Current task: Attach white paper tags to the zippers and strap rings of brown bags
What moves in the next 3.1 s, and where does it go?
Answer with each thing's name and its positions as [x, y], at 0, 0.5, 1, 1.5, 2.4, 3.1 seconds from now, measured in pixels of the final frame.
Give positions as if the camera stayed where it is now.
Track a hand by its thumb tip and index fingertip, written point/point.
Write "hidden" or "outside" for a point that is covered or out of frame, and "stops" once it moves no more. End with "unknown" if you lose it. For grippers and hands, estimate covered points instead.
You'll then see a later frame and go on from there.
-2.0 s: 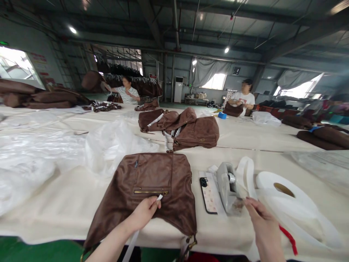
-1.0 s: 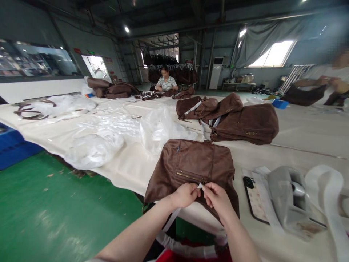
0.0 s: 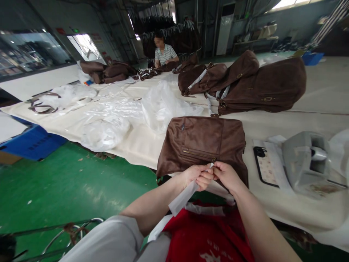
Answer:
long white paper strip: [184, 196] [187, 197] [176, 179] [207, 169] [182, 199] [215, 200]
left hand: [212, 166]/[209, 172] [210, 163]/[209, 175] [204, 171]/[205, 169] [206, 170]/[208, 169] [209, 171]/[207, 175] [156, 133]/[161, 140]
right hand: [209, 169]/[209, 171] [209, 167]/[210, 171] [211, 161]/[209, 174] [209, 166]/[210, 175] [209, 166]/[208, 174] [218, 163]/[216, 169]

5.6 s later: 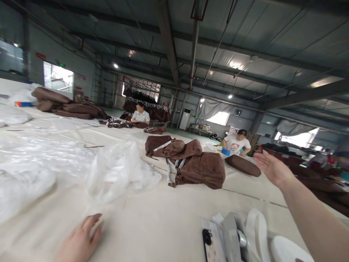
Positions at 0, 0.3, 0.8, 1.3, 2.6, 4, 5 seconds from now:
brown leather bag: [202, 171] [202, 171] [205, 167] hidden [157, 260] [153, 248] [157, 248]
small white paper tag: hidden hidden hidden hidden [101, 235] outside outside
left hand: [101, 224]/[104, 221] [134, 252]/[135, 235] unknown
right hand: [263, 152]/[257, 155] [209, 169]/[208, 177] [206, 157]/[205, 158] unknown

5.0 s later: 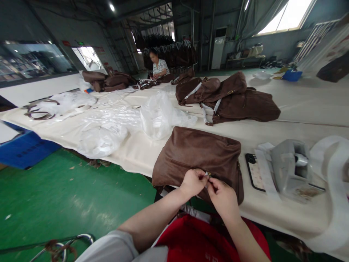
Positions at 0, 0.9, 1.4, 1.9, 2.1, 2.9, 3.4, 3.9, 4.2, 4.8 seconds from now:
brown leather bag: [199, 160] [199, 160] [201, 160] [201, 161] [201, 161] [202, 162] [196, 159] [191, 164] [192, 163] [198, 164]
left hand: [207, 178]/[209, 182] [204, 174]/[203, 182] [201, 178]/[205, 178] [203, 179]/[206, 177] [202, 176]/[205, 178] [199, 187]/[204, 177] [203, 177]/[205, 180] [205, 176]/[203, 178] [206, 176]/[203, 178] [200, 178]/[203, 177]
right hand: [211, 184]/[208, 182] [206, 181]/[203, 182] [205, 179]/[204, 180] [208, 175]/[205, 177] [208, 176]/[206, 178] [204, 175]/[204, 183] [205, 175]/[203, 182] [315, 180]/[310, 184] [317, 189]/[317, 191] [267, 195]/[263, 195]

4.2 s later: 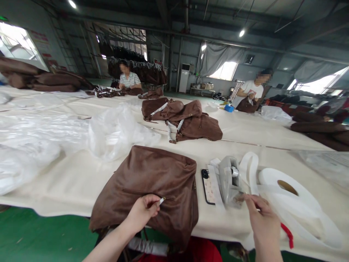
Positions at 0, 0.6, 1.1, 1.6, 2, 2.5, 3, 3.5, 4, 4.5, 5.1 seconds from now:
brown leather bag: [150, 189] [157, 189] [157, 183] [158, 183] [158, 183] [157, 185] [157, 185] [157, 186] [160, 183] stops
small white paper tag: [161, 201] [162, 202] [160, 205] [161, 208] [160, 207] [159, 208] [160, 207] [165, 210] [166, 207] [171, 197] [172, 200]
left hand: [164, 203]/[161, 205] [158, 206]/[161, 204] [155, 210]/[160, 202] [158, 211]/[164, 210] [155, 213]/[162, 209] [156, 212]/[156, 214] [154, 219]/[162, 210] [157, 204]/[161, 205] [166, 201]/[165, 197] stops
right hand: [244, 197]/[245, 198] [215, 211]/[213, 211] [160, 207]/[160, 212] [158, 211]/[158, 218] [158, 211]/[161, 217] [159, 212]/[160, 216] [160, 212]/[161, 217] [161, 215]/[161, 217] [166, 209]/[166, 210] [174, 202]/[173, 204] [175, 202]/[175, 202]

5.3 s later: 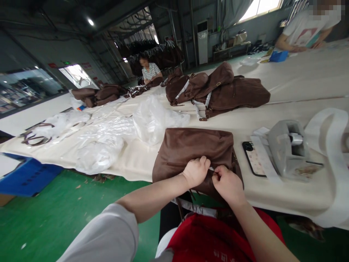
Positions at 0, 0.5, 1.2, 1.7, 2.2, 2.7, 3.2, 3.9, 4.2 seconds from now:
brown leather bag: [196, 156] [199, 156] [198, 158] [197, 158] [198, 160] [198, 159] [192, 153] [219, 150] [219, 149]
small white paper tag: [212, 169] [212, 170] hidden hidden hidden hidden hidden [224, 146] [224, 146]
left hand: [205, 167]/[206, 165] [210, 170]/[206, 164] [210, 164]/[213, 158] [195, 180]/[197, 149] [195, 181]/[197, 150] [172, 164]/[171, 149] [167, 150]/[166, 150] [194, 164]/[185, 140] [195, 170]/[186, 140]
right hand: [217, 175]/[216, 173] [218, 175]/[216, 171] [218, 175]/[215, 172] [208, 172]/[204, 170] [208, 169]/[206, 171] [212, 172]/[212, 172] [213, 175]/[210, 162] [189, 177]/[190, 174] [191, 179]/[191, 182]

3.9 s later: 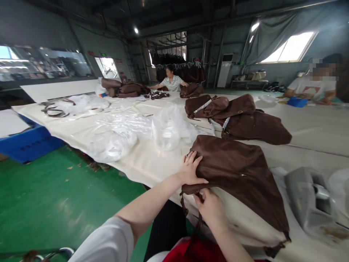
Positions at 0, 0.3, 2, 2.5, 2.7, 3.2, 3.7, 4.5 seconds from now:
brown leather bag: [237, 178] [238, 177] hidden hidden hidden [225, 178] [216, 170] [217, 175]
long white paper strip: hidden hidden hidden hidden hidden [159, 234] [145, 251] [170, 230]
left hand: [208, 185]/[202, 157] [207, 191]/[202, 157] [170, 134]/[168, 132] [155, 150]/[154, 141] [156, 155]/[150, 149] outside/[154, 256] [163, 218]/[170, 212] [166, 241]/[168, 241]
right hand: [199, 197]/[200, 194] [201, 201]/[200, 204] unknown

